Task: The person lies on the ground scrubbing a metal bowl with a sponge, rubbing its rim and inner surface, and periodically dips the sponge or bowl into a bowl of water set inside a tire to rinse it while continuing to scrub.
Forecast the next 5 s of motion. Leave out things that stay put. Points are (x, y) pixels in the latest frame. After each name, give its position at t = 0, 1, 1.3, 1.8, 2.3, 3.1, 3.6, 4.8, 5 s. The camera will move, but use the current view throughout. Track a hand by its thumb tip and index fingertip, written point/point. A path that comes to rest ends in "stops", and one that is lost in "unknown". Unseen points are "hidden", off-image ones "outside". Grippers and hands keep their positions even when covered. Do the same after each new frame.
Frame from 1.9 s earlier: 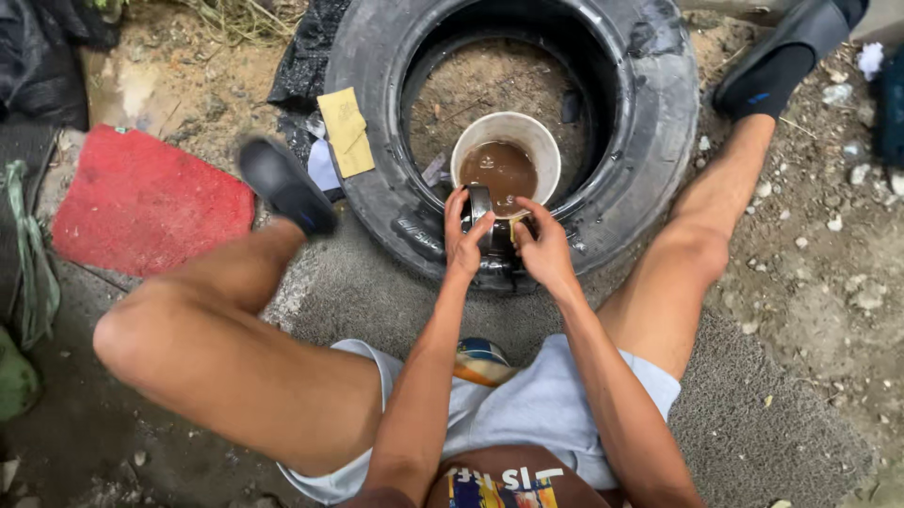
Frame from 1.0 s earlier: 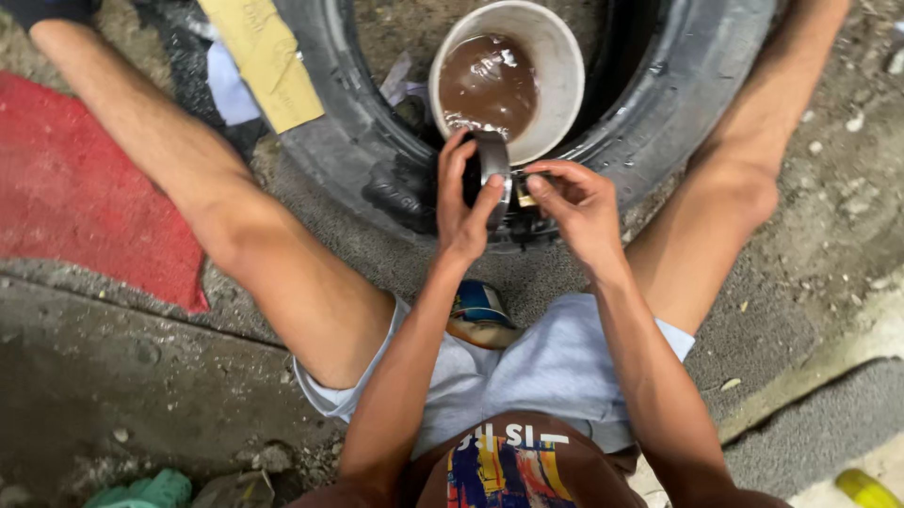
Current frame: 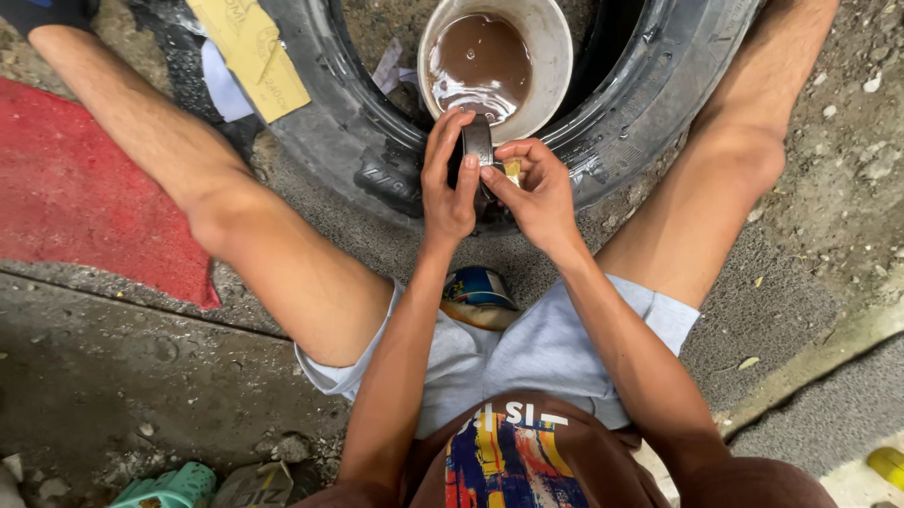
small folded yellow scrubbing pad: (510, 172) (516, 208) (519, 203) (518, 186) (520, 209) (523, 205) (519, 188) (533, 176) (537, 180)
left hand: (475, 143)/(473, 100) (465, 170)/(468, 137) (474, 166)/(469, 133) (475, 170)/(469, 137) (473, 170)/(467, 136) (476, 172)/(471, 139) (476, 170)/(470, 139) (486, 171)/(476, 133) (483, 168)/(480, 134)
right hand: (479, 164)/(489, 148) (489, 193)/(503, 194) (490, 183)/(503, 186) (493, 179)/(507, 185) (489, 187)/(506, 193) (494, 185)/(512, 192) (490, 172)/(509, 180) (511, 173)/(511, 164) (510, 177)/(513, 168)

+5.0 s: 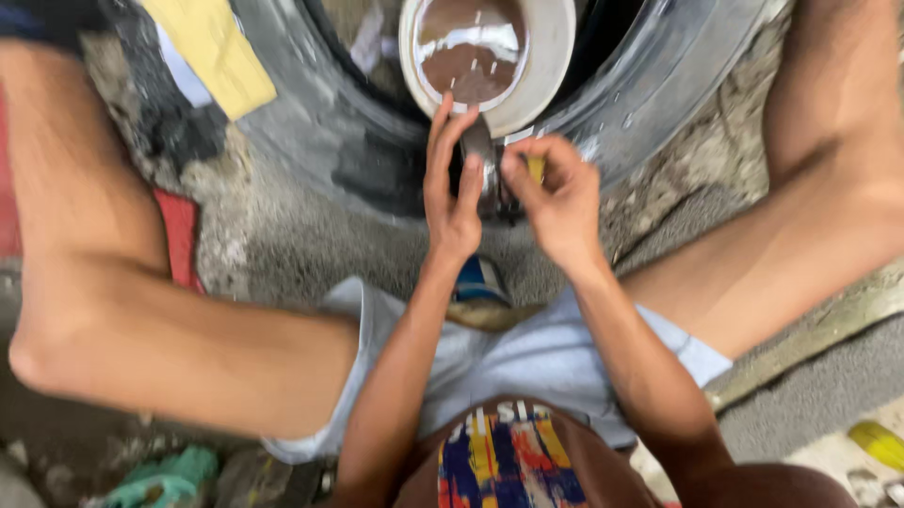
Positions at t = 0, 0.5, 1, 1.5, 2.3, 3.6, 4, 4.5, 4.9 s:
small folded yellow scrubbing pad: (534, 169) (532, 191) (533, 163) (517, 169) (533, 169) (526, 187) (539, 168) (534, 176) (530, 178)
left hand: (475, 158)/(472, 119) (482, 161)/(481, 134) (486, 168)/(482, 140) (493, 181)/(484, 142) (492, 174)/(483, 143) (481, 169)/(478, 145) (478, 163)/(480, 138) stops
right hand: (504, 165)/(508, 155) (504, 174)/(514, 174) (509, 158)/(514, 157) (497, 178)/(499, 159) (514, 169)/(517, 159) (499, 170)/(522, 183) (511, 149)/(527, 163) (506, 169)/(519, 170) (501, 170)/(519, 178)

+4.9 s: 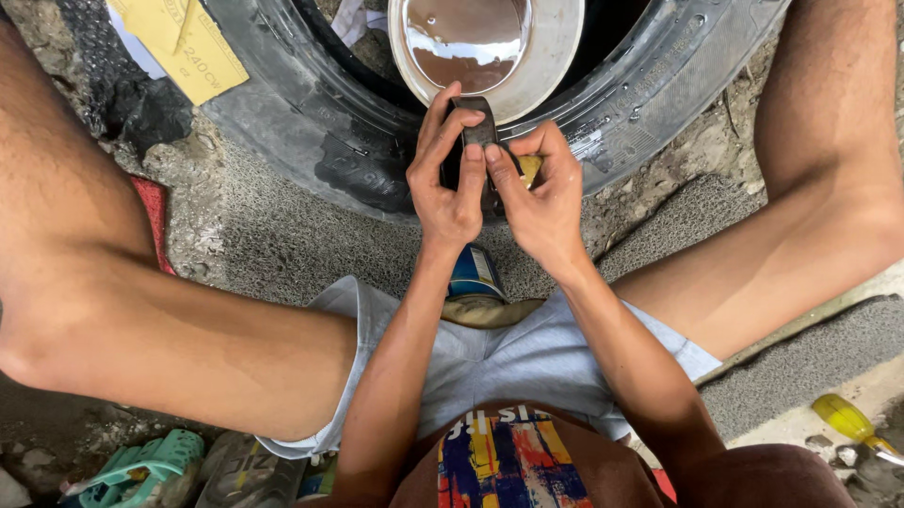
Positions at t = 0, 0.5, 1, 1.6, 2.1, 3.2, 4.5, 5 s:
round dark metal bowl-like part: (475, 138) (481, 141) (479, 140) (480, 140) (476, 136) (485, 141) (501, 81) (514, 61)
small folded yellow scrubbing pad: (527, 169) (528, 196) (525, 198) (528, 199) (526, 182) (535, 195) hidden hidden
left hand: (475, 147)/(476, 119) (476, 151)/(479, 122) (475, 147)/(475, 121) (476, 151)/(477, 124) (476, 145)/(476, 119) (479, 145)/(480, 116) (522, 70)/(509, 31) (531, 41)/outside
right hand: (496, 160)/(515, 169) (497, 170)/(518, 179) (495, 173)/(515, 183) (497, 169)/(519, 180) (497, 160)/(515, 172) (501, 170)/(520, 179) (514, 69)/(518, 69) (536, 36)/(537, 35)

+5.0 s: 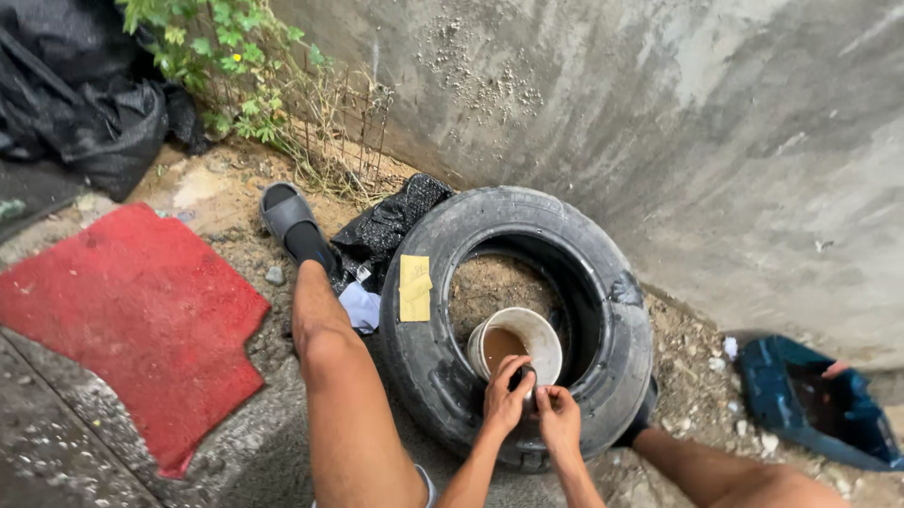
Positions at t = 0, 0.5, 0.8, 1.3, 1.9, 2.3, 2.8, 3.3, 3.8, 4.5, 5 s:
left hand: (535, 371)/(531, 354) (531, 374)/(524, 358) (529, 377)/(524, 361) (525, 377)/(511, 353) (523, 378)/(510, 356) (520, 377)/(512, 361) (519, 376)/(514, 361) (521, 380)/(515, 365) (520, 379)/(513, 363) (530, 375)/(520, 358) (531, 372)/(521, 356)
right hand: (534, 377)/(532, 379) (528, 376)/(527, 386) (527, 382)/(527, 398) (525, 383)/(520, 397) (523, 385)/(520, 396) (522, 388)/(524, 394) (522, 387)/(521, 399) (525, 380)/(524, 398) (530, 383)/(520, 400) (535, 377)/(529, 398) (541, 373)/(533, 386)

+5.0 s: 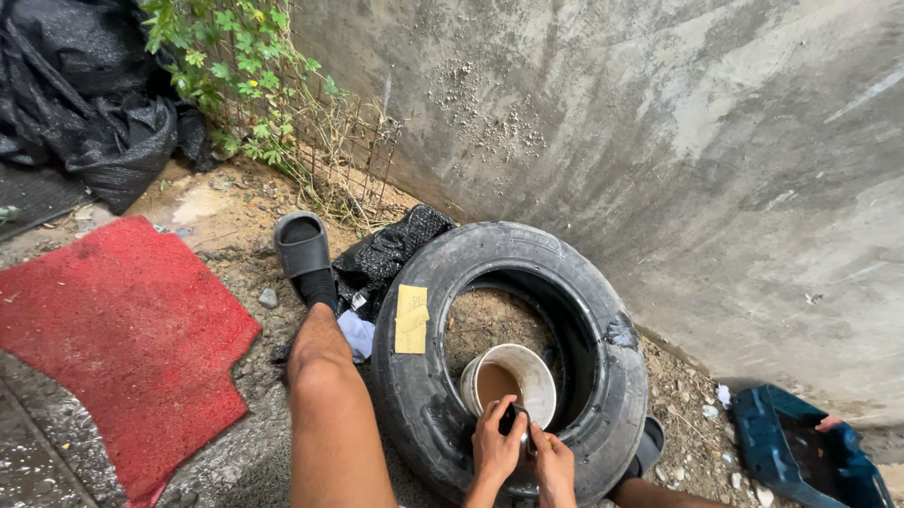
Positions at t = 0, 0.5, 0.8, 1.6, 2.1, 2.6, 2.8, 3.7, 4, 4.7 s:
right hand: (533, 413)/(524, 426) (529, 412)/(523, 416) (522, 406)/(519, 417) (524, 411)/(521, 420) (527, 399)/(528, 417) (529, 405)/(526, 416) (524, 406)/(523, 417) (517, 411)/(516, 421) (518, 412)/(517, 421) (513, 405)/(513, 416)

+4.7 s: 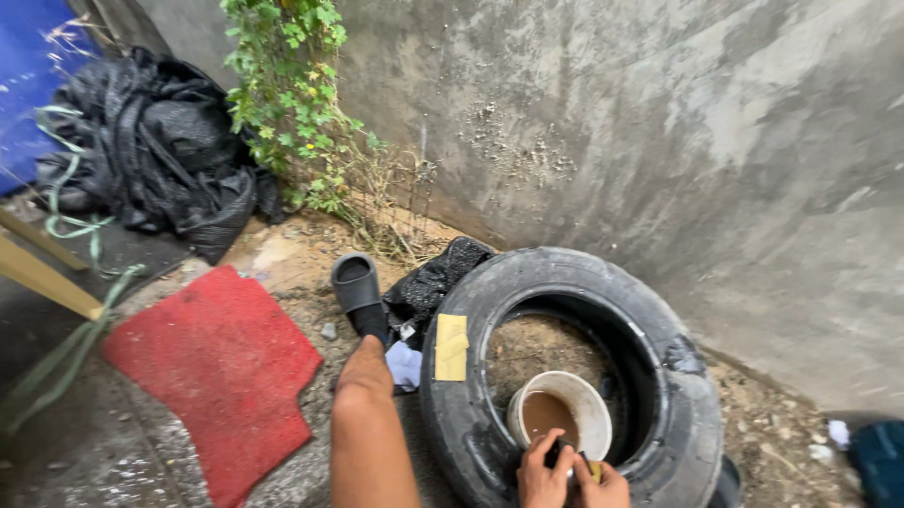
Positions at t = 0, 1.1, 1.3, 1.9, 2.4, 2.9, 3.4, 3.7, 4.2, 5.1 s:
round dark metal bowl-like part: (561, 453) (540, 485) (540, 488) (557, 504) (551, 494) (552, 493) (548, 484) (546, 481) (545, 487) (546, 494)
small folded yellow scrubbing pad: (595, 470) outside (569, 504) hidden hidden (606, 484) outside outside outside outside
left hand: (575, 444)/(564, 425) (540, 475)/(536, 455) (542, 478)/(538, 457) (556, 493)/(549, 468) (556, 476)/(548, 457) (547, 465)/(556, 461) (552, 479)/(548, 468) (550, 486)/(547, 472) (540, 492)/(535, 462) (525, 474)/(539, 465)
right hand: (568, 436)/(570, 448) (548, 492)/outside (555, 473)/(557, 505) (530, 454)/(537, 462) (554, 414)/(557, 438) (584, 468)/(574, 468) (556, 498)/(561, 499) (551, 507)/outside outside outside

